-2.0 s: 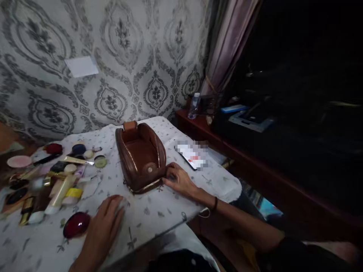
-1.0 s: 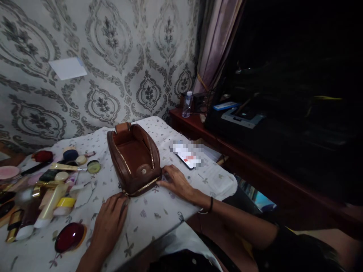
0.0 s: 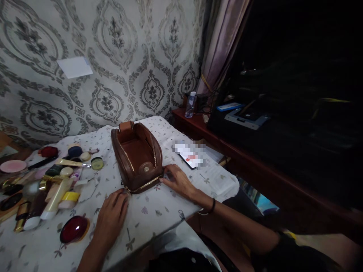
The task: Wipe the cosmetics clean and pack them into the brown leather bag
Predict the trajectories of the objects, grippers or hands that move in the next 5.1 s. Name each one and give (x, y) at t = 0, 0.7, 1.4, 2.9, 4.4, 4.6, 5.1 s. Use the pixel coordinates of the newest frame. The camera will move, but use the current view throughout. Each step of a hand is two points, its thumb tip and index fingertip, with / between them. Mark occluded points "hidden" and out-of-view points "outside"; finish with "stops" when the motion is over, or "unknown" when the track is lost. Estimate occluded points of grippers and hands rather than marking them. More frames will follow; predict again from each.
red jar with rose-gold lid: (49, 152) (49, 152) (49, 152) (49, 152) (20, 174) (16, 182) (34, 195)
dark red and amber round jar: (74, 229) (70, 231) (93, 196) (83, 177) (92, 169) stops
white wipe: hidden hidden hidden (16, 155) (10, 203) (3, 215) (11, 206)
small green round jar: (97, 163) (97, 163) (97, 163) (97, 163) (106, 155) (105, 155) (87, 159)
left hand: (125, 202)/(128, 197) (79, 232)/(68, 217) (83, 199)/(86, 185) outside (17, 171)/(23, 161) (10, 179)/(22, 170) (38, 196)/(35, 183)
right hand: (160, 178)/(164, 175) (161, 180)/(168, 189) (98, 204)/(91, 186) (83, 191)/(83, 176) (99, 157)/(102, 153) (97, 157)/(99, 154) (80, 160)/(82, 160)

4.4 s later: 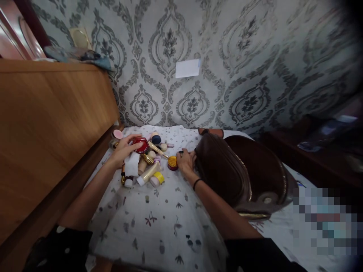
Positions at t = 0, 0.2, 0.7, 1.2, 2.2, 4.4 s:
red jar with rose-gold lid: (141, 145) (138, 151) (149, 167) (185, 189) (180, 197) (180, 198)
white wipe: (132, 164) (129, 172) (137, 169) (165, 203) (154, 197) (136, 151)
small green round jar: (181, 153) (181, 153) (171, 152) stops
left hand: (143, 143)/(142, 136) (140, 148)/(141, 142) (154, 170)/(151, 158) (172, 220)/(172, 196) (153, 206)/(155, 192) (138, 146)/(139, 144)
right hand: (178, 153)/(179, 150) (177, 152)/(178, 150) (172, 151)/(171, 151) (181, 196)/(178, 180) (178, 212)/(178, 190) (178, 212)/(176, 190)

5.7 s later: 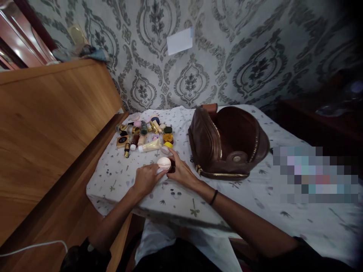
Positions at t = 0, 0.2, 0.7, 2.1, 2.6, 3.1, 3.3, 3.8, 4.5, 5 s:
red jar with rose-gold lid: (166, 165) (166, 165) (168, 167) (166, 164) (165, 164) (171, 168) (166, 168) (166, 166) (166, 169) (164, 172)
white wipe: (161, 173) (153, 172) (162, 164) (154, 166) (153, 170) (169, 164) (163, 158) (152, 171) (154, 174) (151, 171)
left hand: (164, 170)/(157, 171) (155, 165)/(152, 171) (169, 171)/(167, 157) (153, 168)/(159, 158) (154, 171)/(155, 171) (167, 168)/(171, 165) (164, 155)/(164, 158) (154, 163)/(151, 169) (153, 175)/(157, 171) (153, 167)/(156, 166)
right hand: (166, 174)/(166, 147) (162, 175)/(165, 149) (164, 174)/(162, 159) (162, 173)/(162, 157) (162, 172)/(163, 158) (163, 174)/(162, 160) (160, 176)/(161, 160) (162, 175)/(161, 155) (160, 179)/(161, 165) (164, 181)/(159, 164)

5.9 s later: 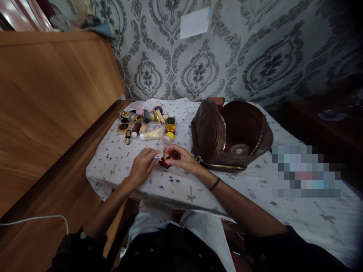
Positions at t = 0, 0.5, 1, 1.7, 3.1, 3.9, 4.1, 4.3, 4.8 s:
white wipe: (159, 157) (159, 158) (165, 151) (153, 156) (161, 155) (157, 152) (161, 154) (157, 155) (163, 153)
left hand: (157, 158)/(163, 154) (156, 160)/(162, 155) (161, 160)/(168, 154) (154, 153)/(155, 155) (161, 156)/(163, 154) (159, 151)/(160, 149) (161, 156)/(163, 154) (158, 155)/(160, 153) (164, 155)/(166, 153)
right hand: (165, 161)/(163, 150) (169, 157)/(165, 148) (169, 152)/(169, 150) (168, 158)/(167, 147) (167, 157)/(165, 144) (168, 156)/(164, 145) (166, 155)/(165, 146) (167, 156)/(165, 145) (166, 153)/(165, 150)

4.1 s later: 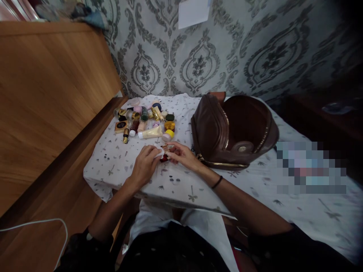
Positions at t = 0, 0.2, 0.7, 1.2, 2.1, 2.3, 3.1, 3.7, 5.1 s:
white wipe: (161, 153) (156, 154) (163, 153) (158, 153) (164, 153) (163, 154) (160, 152) (154, 151) (150, 155)
left hand: (160, 155)/(163, 153) (157, 154)/(159, 152) (163, 155)/(165, 152) (160, 153)/(163, 151) (163, 157)/(167, 154) (163, 159)/(168, 156) (162, 151)/(164, 147) (157, 150)/(157, 147) (154, 152)/(150, 149)
right hand: (166, 154)/(164, 144) (166, 156)/(164, 144) (166, 152)/(164, 149) (166, 154)/(164, 143) (167, 151)/(165, 143) (168, 147)/(166, 146) (172, 143)/(170, 151) (173, 150)/(168, 141) unknown

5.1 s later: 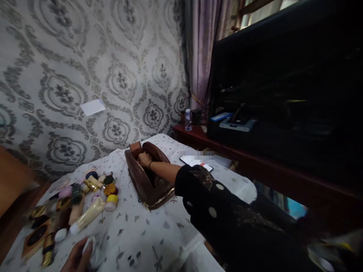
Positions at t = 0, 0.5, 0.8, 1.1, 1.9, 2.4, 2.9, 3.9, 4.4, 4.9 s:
white wipe: (91, 249) (91, 249) (91, 249) (92, 248) (90, 252) (91, 249) (87, 251) hidden hidden outside
frosted jar with gold lid: (53, 206) (53, 206) (53, 206) (53, 206) (53, 206) (53, 206) (53, 206) hidden hidden (92, 234)

